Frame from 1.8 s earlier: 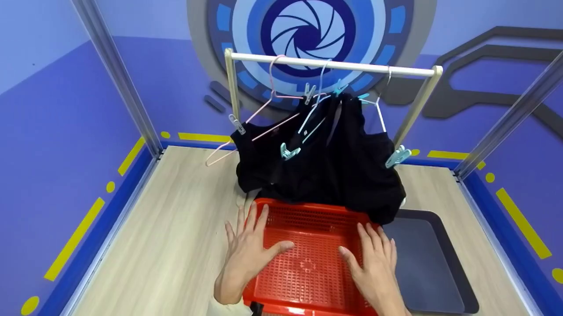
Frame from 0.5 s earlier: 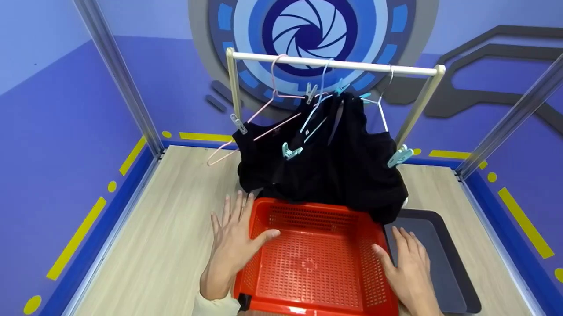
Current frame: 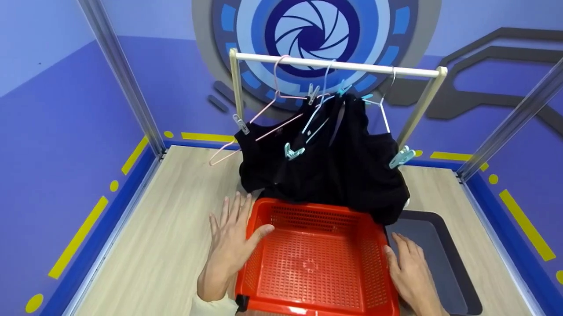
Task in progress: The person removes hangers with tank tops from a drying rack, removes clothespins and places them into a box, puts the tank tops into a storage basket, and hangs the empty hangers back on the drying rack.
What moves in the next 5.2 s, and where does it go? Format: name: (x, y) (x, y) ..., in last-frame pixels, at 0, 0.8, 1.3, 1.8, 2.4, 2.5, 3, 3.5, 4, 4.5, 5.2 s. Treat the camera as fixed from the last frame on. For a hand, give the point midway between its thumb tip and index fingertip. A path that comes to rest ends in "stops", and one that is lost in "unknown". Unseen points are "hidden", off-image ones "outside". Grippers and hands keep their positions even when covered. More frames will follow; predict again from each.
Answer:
gray clothespin: (312, 94) (312, 94) (312, 94) (312, 94) (312, 94) (312, 94) (312, 94) (309, 91) (302, 89) (300, 87) (294, 84)
gray clothespin: (241, 124) (241, 124) (241, 124) (241, 124) (241, 124) (241, 124) (241, 124) (245, 127) (241, 125) (239, 123) (230, 124)
left hand: (265, 213) (259, 210) (251, 200) (236, 171) (231, 153) (232, 151) (238, 145) (244, 153) (242, 149) (240, 148) (232, 148)
right hand: (391, 242) (386, 251) stops

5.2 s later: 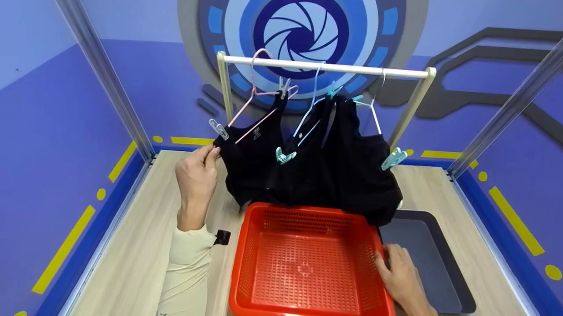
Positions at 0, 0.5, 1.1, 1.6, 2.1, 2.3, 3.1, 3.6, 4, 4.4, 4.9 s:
pink hanger: (252, 111) (248, 117) (241, 130) (238, 146) (235, 161) (233, 164) (225, 182) (221, 191) (217, 203) (210, 211) (203, 226)
black tank top: (252, 164) (248, 169) (246, 176) (245, 183) (245, 187) (244, 189) (239, 196) (236, 202) (233, 210) (229, 217) (224, 228)
gray clothespin: (284, 87) (279, 91) (272, 105) (269, 119) (266, 132) (264, 136) (257, 151) (256, 158) (256, 172) (251, 180) (247, 199)
gray clothespin: (219, 129) (213, 138) (206, 155) (204, 172) (201, 187) (198, 191) (186, 211) (178, 223) (170, 235) (161, 243) (148, 256)
left hand: (222, 153) (216, 160) (209, 177) (207, 193) (204, 207) (201, 211) (190, 229) (183, 240) (175, 251) (165, 260) (150, 271)

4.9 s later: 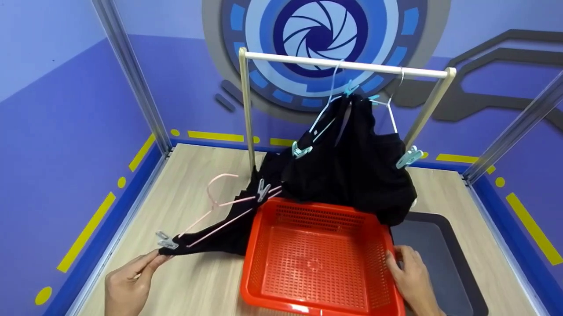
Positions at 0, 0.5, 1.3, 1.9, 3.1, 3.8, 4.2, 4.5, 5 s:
pink hanger: (219, 215) (220, 227) (238, 226) (276, 223) (329, 224) (332, 226) stops
black tank top: (238, 219) (237, 226) (246, 223) (262, 211) (286, 207) stops
gray clothespin: (262, 190) (264, 208) (289, 212) (325, 215) (384, 230) (382, 231) (380, 236) stops
gray clothespin: (166, 241) (164, 250) (181, 242) (221, 231) (273, 218) (279, 219) (280, 222) stops
left hand: (167, 256) (161, 265) (181, 256) (218, 242) (270, 229) (276, 232) (276, 235) stops
right hand: (391, 254) (390, 253) (390, 253) (390, 253) (393, 253) (417, 250) (407, 243) (393, 238) (383, 235)

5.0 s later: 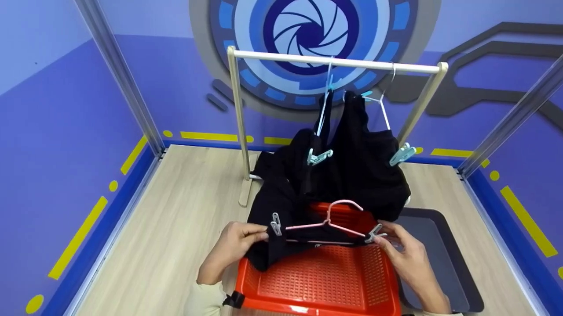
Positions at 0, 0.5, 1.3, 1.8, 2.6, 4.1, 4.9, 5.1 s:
gray clothespin: (375, 233) (375, 237) (376, 238) (383, 237) (404, 240) (420, 254) (415, 266) (415, 269)
right hand: (378, 232) (379, 241) (382, 244) (390, 244) (405, 243) (420, 256) (416, 272) (416, 275)

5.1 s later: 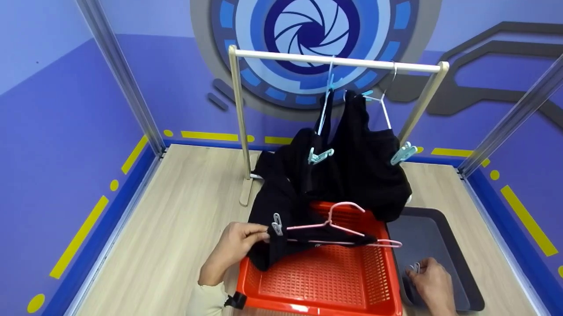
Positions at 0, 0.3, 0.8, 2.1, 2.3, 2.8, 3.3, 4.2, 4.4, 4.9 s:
black tank top: (279, 210) (279, 210) (279, 210) (279, 207) (279, 207) (279, 207) (277, 206) (275, 199) stops
gray clothespin: (415, 268) (414, 270) (412, 270) hidden hidden (412, 279) stops
right hand: (416, 274) (416, 275) (414, 276) (405, 255) (404, 252) (347, 239) (291, 230) (275, 226) stops

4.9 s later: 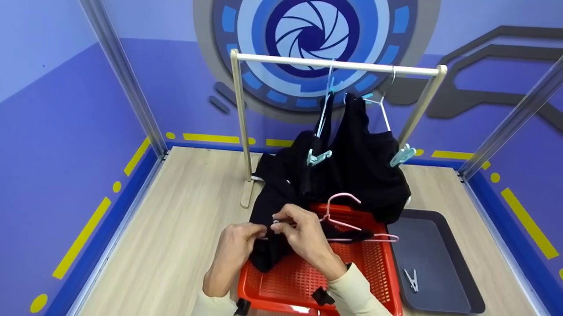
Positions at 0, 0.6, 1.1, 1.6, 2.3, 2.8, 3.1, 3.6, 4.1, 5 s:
gray clothespin: (276, 222) (278, 221) (283, 220) (303, 231) (335, 236) (362, 236) (385, 234) (411, 234) (433, 237) (434, 278)
right hand: (277, 226) (278, 223) (282, 222) (302, 229) (332, 235) (359, 232) (381, 229) (409, 230) (436, 235) (439, 278)

